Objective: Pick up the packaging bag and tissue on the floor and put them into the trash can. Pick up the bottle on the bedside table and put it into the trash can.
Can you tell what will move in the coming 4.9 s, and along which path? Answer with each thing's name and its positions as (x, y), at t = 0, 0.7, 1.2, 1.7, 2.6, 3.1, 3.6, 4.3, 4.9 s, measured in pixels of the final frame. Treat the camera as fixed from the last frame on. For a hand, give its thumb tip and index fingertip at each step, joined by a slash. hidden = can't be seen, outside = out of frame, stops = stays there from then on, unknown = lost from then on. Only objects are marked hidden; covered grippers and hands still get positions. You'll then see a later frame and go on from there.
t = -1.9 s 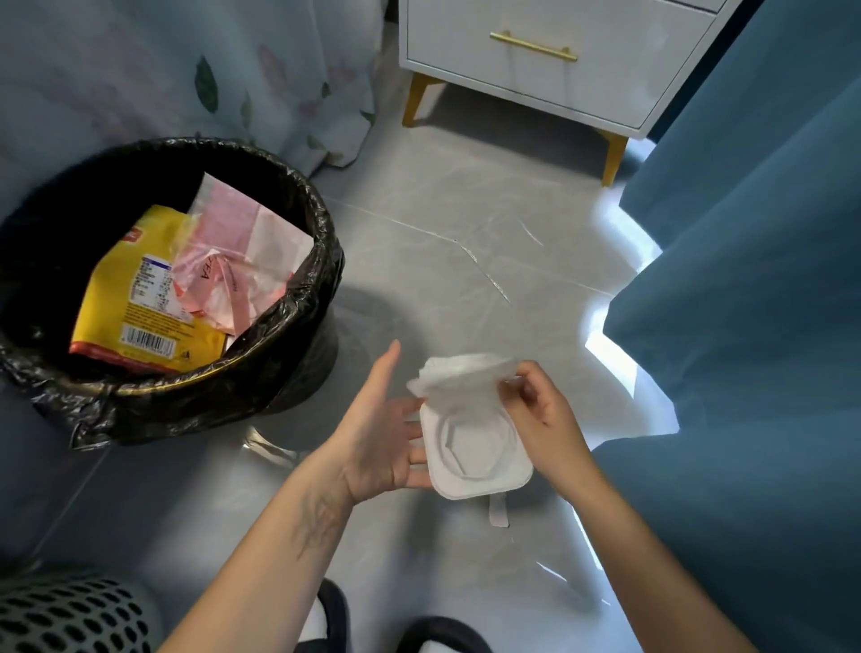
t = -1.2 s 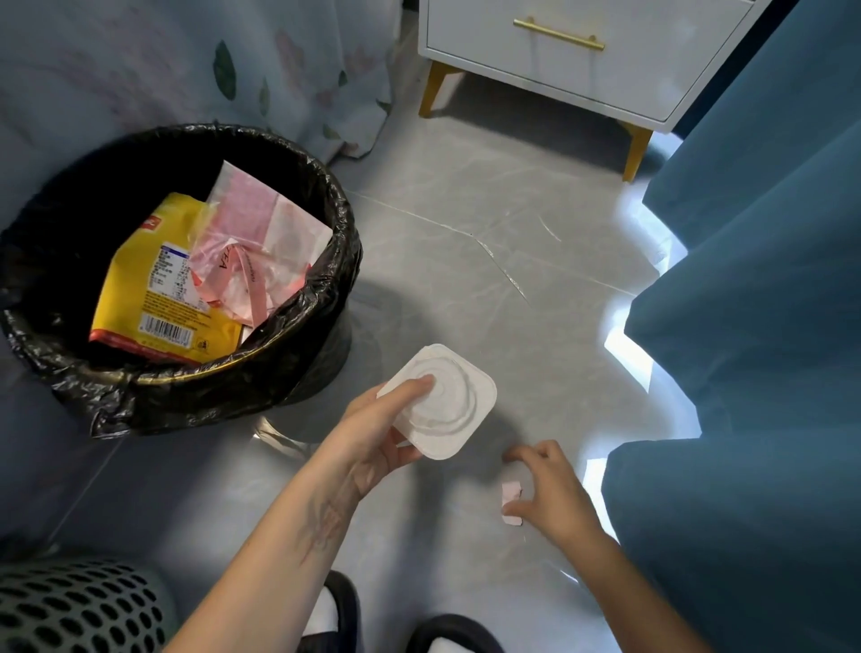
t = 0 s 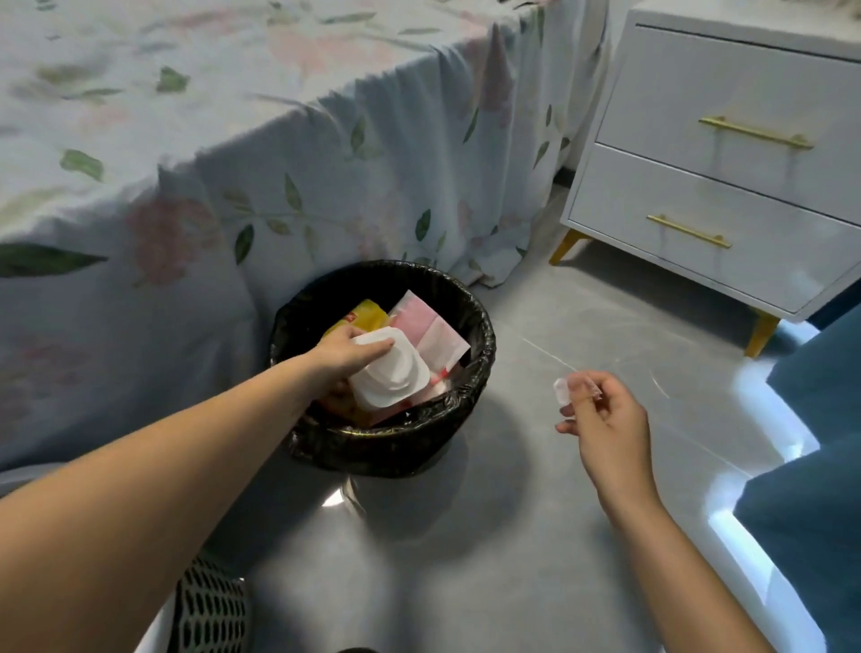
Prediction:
white square plastic container: (387, 366) (390, 389) stops
small pink paper strip: (565, 390) (462, 366) (406, 352) stops
left hand: (396, 340)/(375, 343) (373, 319)/(369, 330) (387, 223)/(392, 236) outside outside outside outside unknown
right hand: (574, 377)/(564, 384) (386, 330)/(405, 336) (479, 221)/(478, 232) outside outside outside outside unknown

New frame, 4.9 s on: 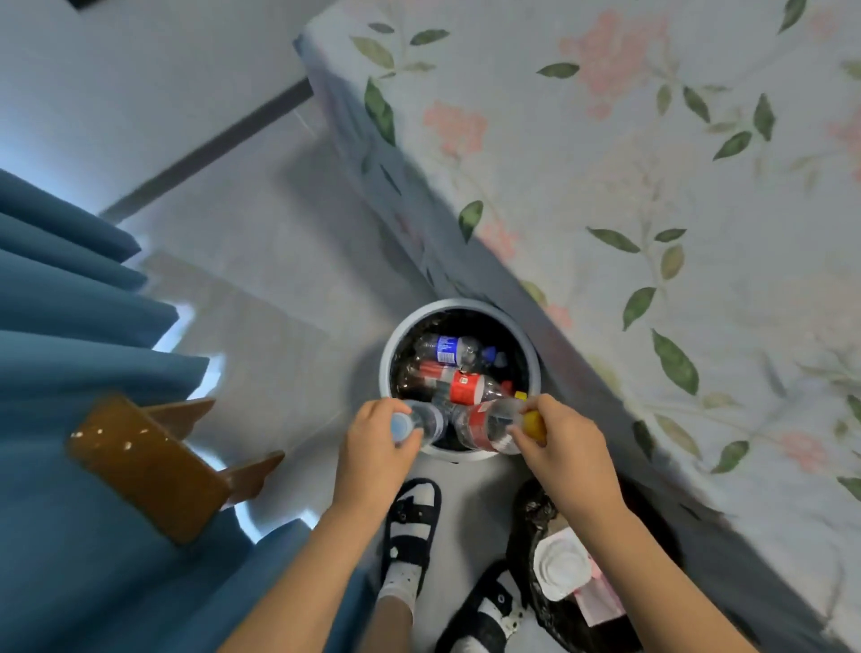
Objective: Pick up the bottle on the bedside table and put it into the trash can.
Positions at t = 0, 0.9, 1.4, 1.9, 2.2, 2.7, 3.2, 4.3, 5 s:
clear bottle with pale blue cap: (420, 423) (427, 404) (428, 398) (409, 393) stops
cola bottle with yellow cap: (492, 424) (475, 412) (469, 415) (498, 407) stops
clear water bottle with white cap: outside outside outside outside outside outside outside outside (677, 635)
left hand: (418, 433)/(410, 419) (418, 404)/(412, 385) (421, 403)/(418, 383) (681, 562)/(659, 540) outside outside unknown
right hand: (510, 427)/(521, 414) (474, 402)/(484, 397) (487, 408)/(499, 389) (739, 577)/(737, 552) outside unknown

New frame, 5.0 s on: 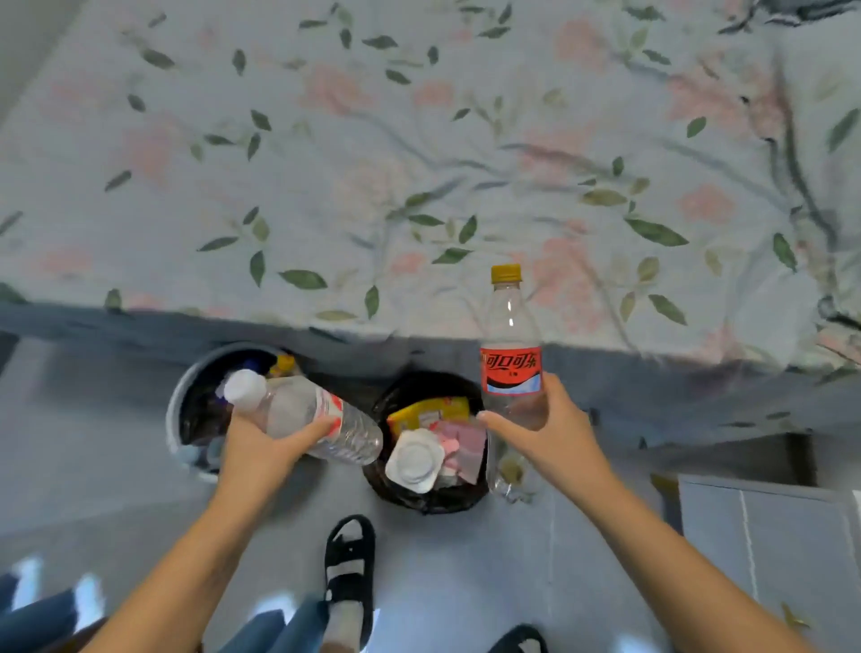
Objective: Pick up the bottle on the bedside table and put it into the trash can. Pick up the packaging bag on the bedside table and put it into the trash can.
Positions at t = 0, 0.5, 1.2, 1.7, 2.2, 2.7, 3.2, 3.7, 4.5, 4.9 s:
clear water bottle with white cap: (309, 417) (110, 428) (210, 429) (214, 410) (202, 412) stops
cola bottle with yellow cap: (511, 381) (280, 386) (226, 395) (227, 405) (219, 393) (235, 393) (227, 388) stops
left hand: (339, 422)/(298, 389) (115, 414)/(78, 411) (208, 418)/(179, 408) (202, 425)/(164, 415) (149, 490)/(138, 477) (148, 500)/(133, 488) (156, 470)/(157, 454) (385, 346)/(386, 343) outside outside
right hand: (480, 416)/(510, 382) (248, 419)/(282, 380) (195, 430)/(232, 390) (203, 442)/(231, 402) (196, 422)/(228, 392) (221, 425)/(254, 389) (220, 396)/(252, 399) (452, 365)/(475, 374) outside outside

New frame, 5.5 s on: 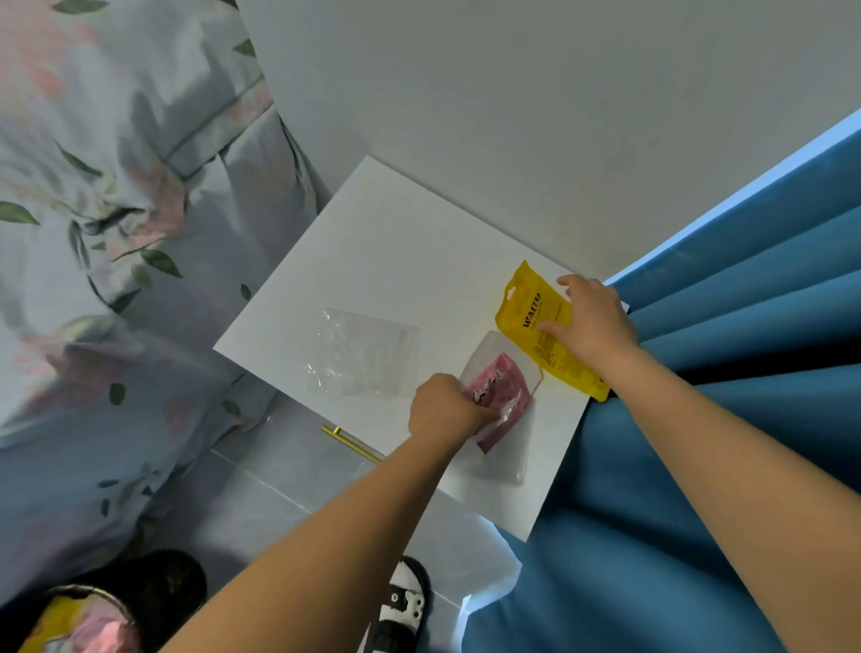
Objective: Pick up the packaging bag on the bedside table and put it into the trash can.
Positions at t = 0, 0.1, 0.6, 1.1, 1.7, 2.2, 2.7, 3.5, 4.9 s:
yellow WAITU pouch: (552, 330) (549, 331) (543, 351) (517, 354) (216, 543) outside outside outside (99, 609)
pink packet with white card and clear wrapper: (499, 399) (487, 394) (427, 398) (368, 417) (97, 616) outside outside outside outside
left hand: (502, 411)/(471, 404) (489, 404)/(464, 405) (438, 414)/(419, 396) (382, 429)/(365, 415) (122, 630)/(109, 606) outside outside outside outside
right hand: (535, 322)/(561, 280) (531, 326)/(564, 277) (525, 358)/(559, 308) (536, 360)/(534, 338) (230, 571)/(253, 505) outside outside (79, 650)/(108, 614) outside/(86, 650)

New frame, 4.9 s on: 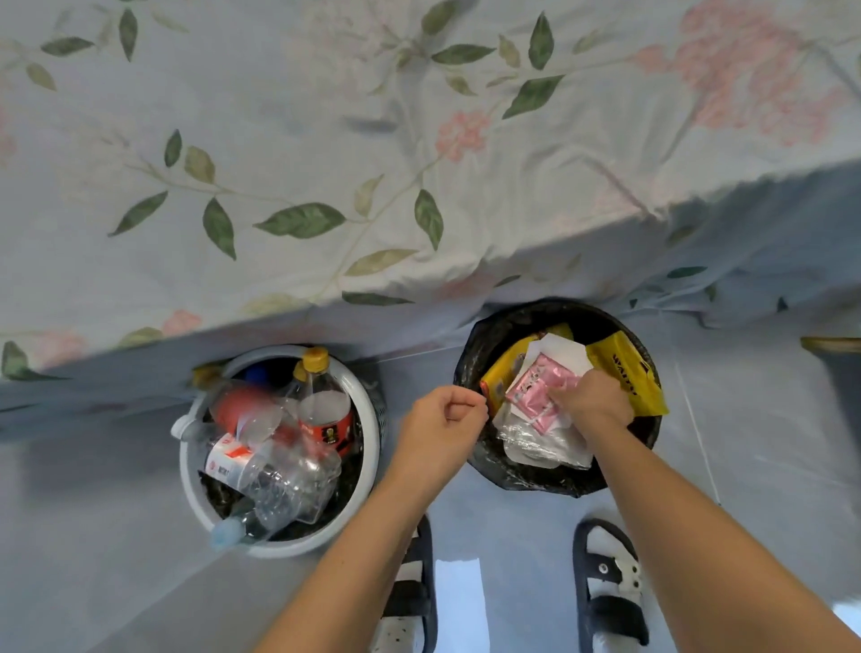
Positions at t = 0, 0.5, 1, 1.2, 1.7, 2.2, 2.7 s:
pink packet with white card and clear wrapper: (542, 390) (567, 371) stops
clear plastic bag: outside outside outside outside outside outside (560, 400)
left hand: (482, 405)/(491, 403) (763, 423)/(765, 430) outside outside outside outside (555, 396)/(537, 396)
right hand: (546, 380)/(580, 392) (806, 421)/(800, 428) outside outside outside outside (767, 457)/(769, 466)

